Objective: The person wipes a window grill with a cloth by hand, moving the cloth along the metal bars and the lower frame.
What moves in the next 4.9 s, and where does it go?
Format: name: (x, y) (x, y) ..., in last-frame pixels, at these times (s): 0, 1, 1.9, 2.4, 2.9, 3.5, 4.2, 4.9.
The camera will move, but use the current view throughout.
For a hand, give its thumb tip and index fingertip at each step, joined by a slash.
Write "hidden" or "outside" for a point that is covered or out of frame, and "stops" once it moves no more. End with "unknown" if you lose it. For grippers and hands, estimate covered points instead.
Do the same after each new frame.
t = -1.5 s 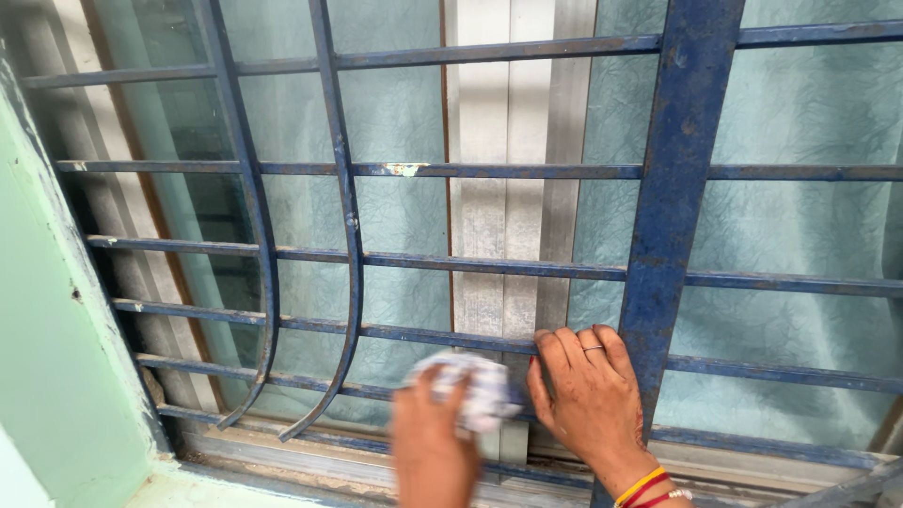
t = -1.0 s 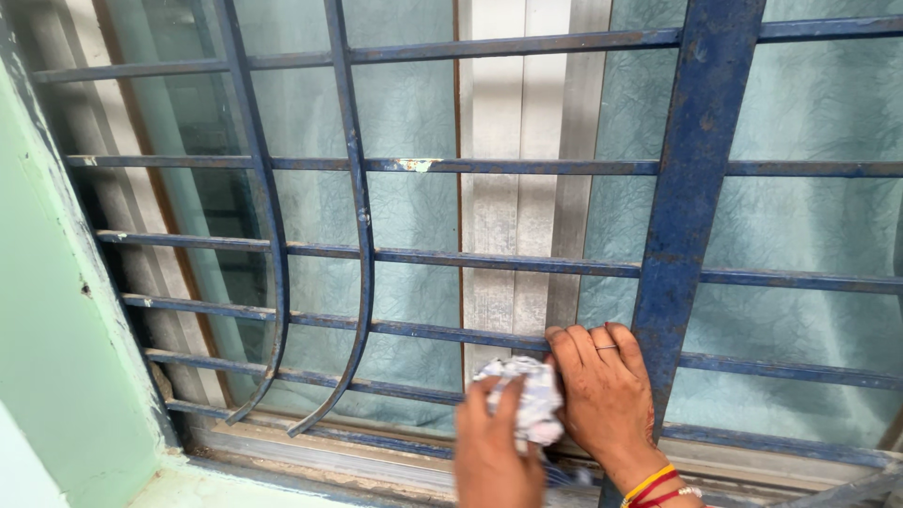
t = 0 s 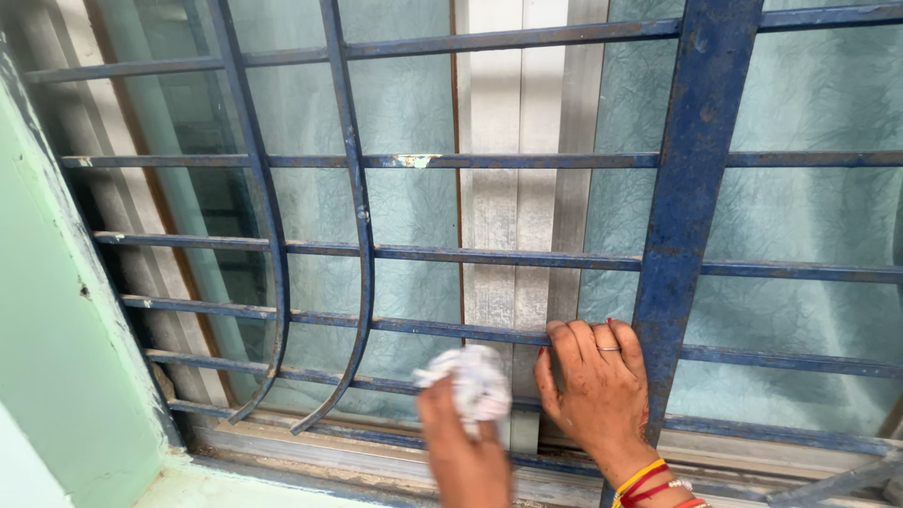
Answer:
white and blue striped cloth: (470, 385) (476, 394) (371, 392) (359, 406) (452, 450) (450, 452) (536, 466) (645, 478)
left hand: (480, 413)/(445, 367) (467, 402)/(427, 376) (356, 399)/(322, 384) (344, 419)/(325, 402) (415, 449)/(387, 422) (420, 447)/(395, 420) (512, 457)/(486, 427) (629, 453)/(594, 421)
right hand: (545, 352)/(554, 326) (544, 352)/(553, 323) (550, 353)/(557, 325) (555, 350)/(562, 324) (546, 350)/(555, 323) (546, 354)/(555, 325) (544, 369)/(548, 320) outside/(665, 483)

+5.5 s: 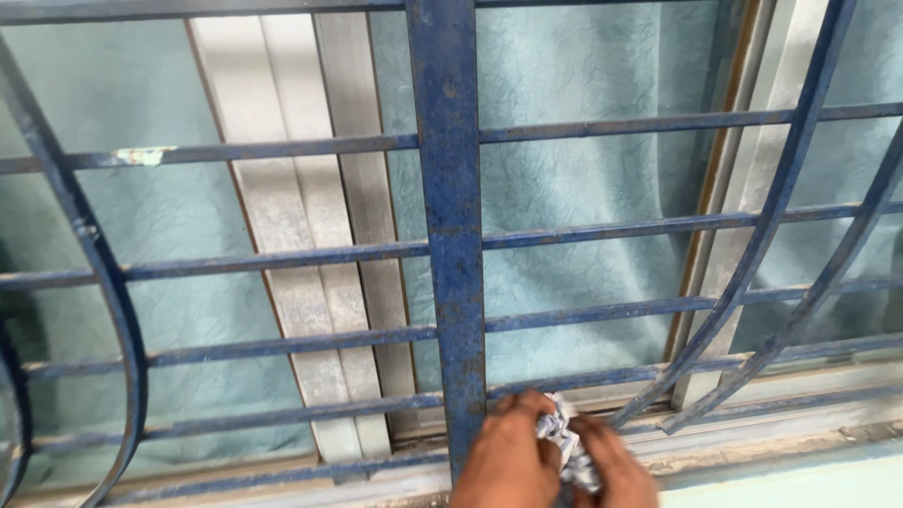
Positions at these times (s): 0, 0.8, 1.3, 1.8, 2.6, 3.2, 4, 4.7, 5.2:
white and blue striped cloth: (562, 440) (640, 444) (717, 362) (768, 317) (833, 298) (711, 366) (771, 376) (786, 375) (850, 354)
left hand: (543, 453)/(541, 407) (637, 464)/(635, 404) (696, 399)/(701, 333) (770, 348)/(741, 294) (839, 313)/(789, 264) (725, 387)/(700, 354) (774, 369)/(755, 342) (833, 397)/(796, 374) (813, 372)/(776, 335)
right hand: (572, 476)/(566, 417) (642, 483)/(649, 426) (724, 403)/(728, 345) (804, 339)/(781, 280) (875, 350)/(846, 268) (789, 434)/(730, 352) (800, 405)/(803, 361) (828, 383)/(829, 335) outside

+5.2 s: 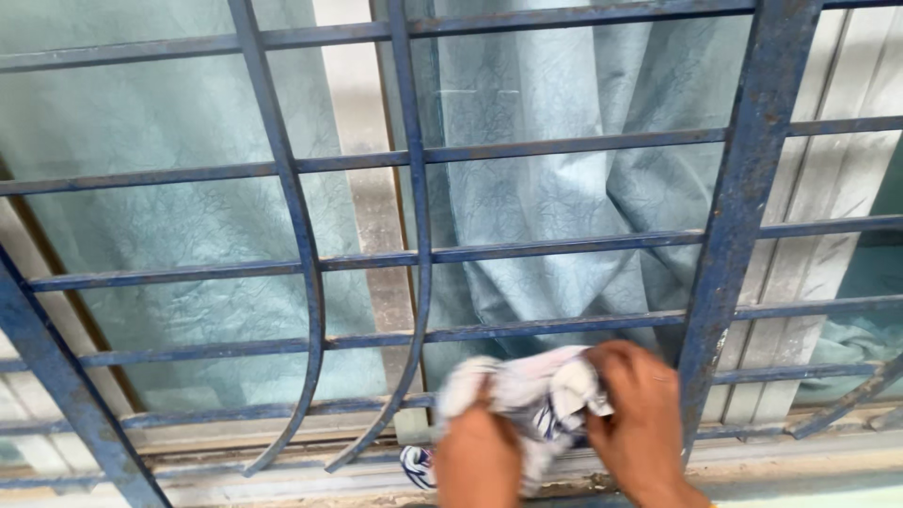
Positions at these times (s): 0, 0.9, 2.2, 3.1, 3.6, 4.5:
white and blue striped cloth: (525, 402) (556, 413) (506, 439) (411, 451) (413, 445) (665, 435)
left hand: (495, 418)/(486, 376) (630, 405)/(607, 386) (584, 471)/(556, 416) (456, 472)/(453, 439) (433, 460)/(424, 421) (682, 408)/(642, 379)
right hand: (592, 408)/(587, 350) (645, 423)/(600, 353) (610, 423)/(595, 356) (591, 446)/(608, 361) (598, 448)/(614, 362) (703, 465)/(707, 394)

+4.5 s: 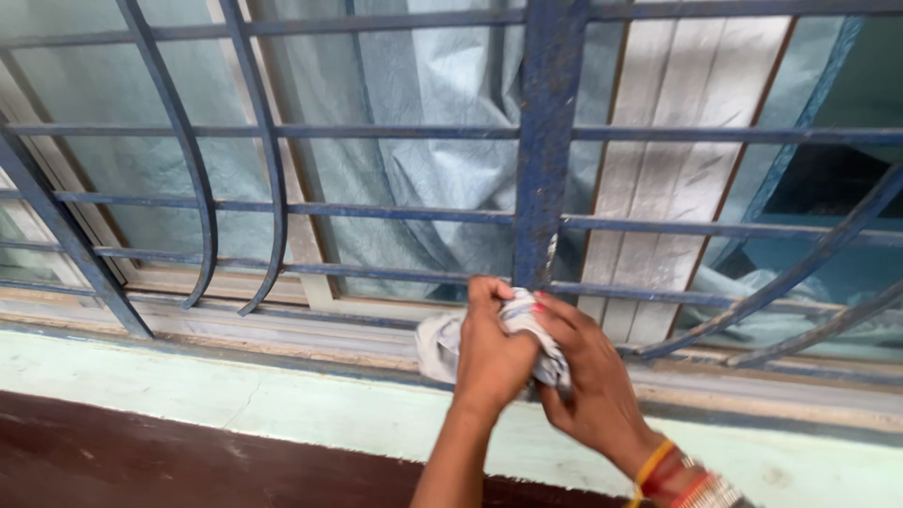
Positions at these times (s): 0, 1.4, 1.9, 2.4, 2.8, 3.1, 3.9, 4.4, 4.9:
white and blue striped cloth: (501, 339) (725, 293) (743, 282) (661, 307) (634, 290) (663, 305) (686, 350) (773, 287) (882, 283)
left hand: (528, 320)/(504, 290) (603, 264)/(608, 220) (603, 257)/(615, 209) (601, 261)/(618, 205) (566, 344)/(564, 288) (564, 364)/(568, 313) (624, 391)/(626, 333) (713, 336)/(713, 306) (828, 345)/(817, 306)
right hand: (536, 372)/(530, 304) (699, 214)/(720, 192) (752, 263)/(761, 234) (640, 346)/(632, 306) (597, 332)/(582, 279) (648, 341)/(662, 293) (655, 377)/(651, 335) (762, 329)/(755, 291) (878, 333)/(888, 281)

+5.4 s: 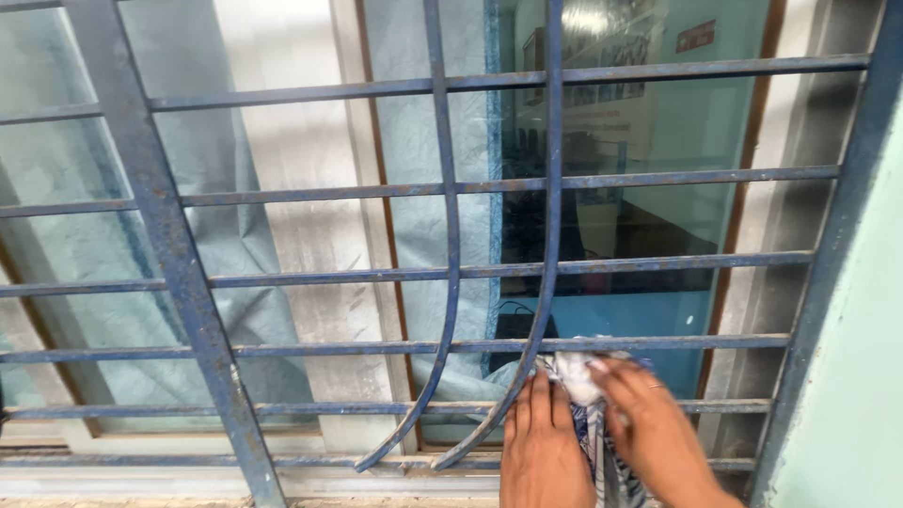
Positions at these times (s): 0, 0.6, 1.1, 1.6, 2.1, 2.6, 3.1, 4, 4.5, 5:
white and blue striped cloth: (593, 402) (575, 399) (561, 397) (641, 424) (704, 432) (612, 440) (679, 467) (543, 474) (431, 462) (441, 467)
left hand: (572, 443)/(551, 385) (587, 446)/(571, 401) (593, 453)/(575, 398) (595, 503)/(583, 399) (575, 478)/(581, 396) (576, 431)/(569, 418) (509, 487)/(506, 445) outside/(501, 446) (438, 506)/(413, 449) (443, 504)/(424, 453)
right hand: (617, 406)/(605, 374) (571, 381)/(566, 362) (576, 389)/(564, 373) (691, 413)/(692, 381) (722, 434)/(737, 380) (600, 452)/(597, 429) (702, 486)/(719, 451) outside/(545, 474) (491, 502)/(490, 446) outside/(495, 453)

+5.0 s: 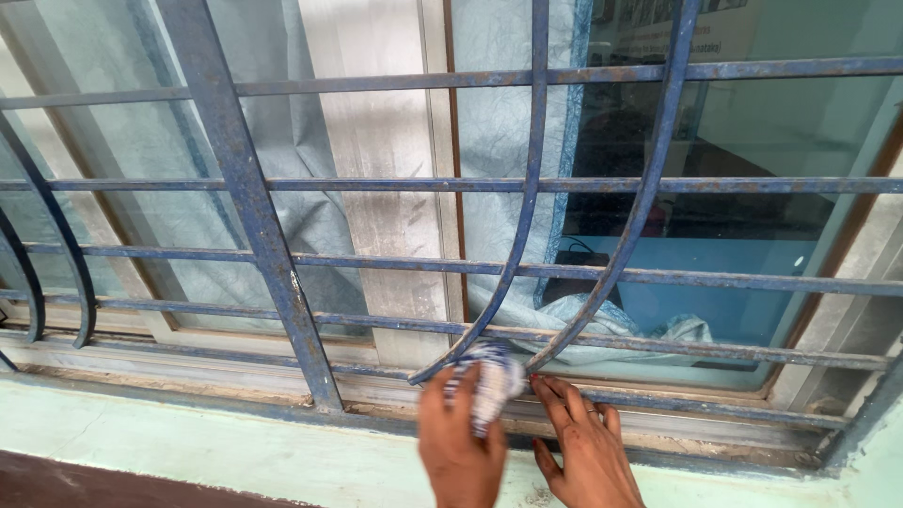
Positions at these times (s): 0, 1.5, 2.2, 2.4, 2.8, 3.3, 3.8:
white and blue striped cloth: (487, 381) (560, 449) (599, 460) (665, 454) (536, 422) (325, 375) (352, 403)
left hand: (487, 415)/(471, 366) (587, 448)/(554, 418) (583, 476)/(565, 422) (538, 465)/(519, 415) (550, 428)/(528, 392) (333, 383)/(306, 343) (336, 427)/(345, 378)
right hand: (541, 445)/(541, 374) (580, 495)/(558, 410) (623, 495)/(606, 412) (683, 476)/(688, 412) (534, 468)/(558, 410) (376, 457)/(391, 388) (362, 432)/(368, 381)

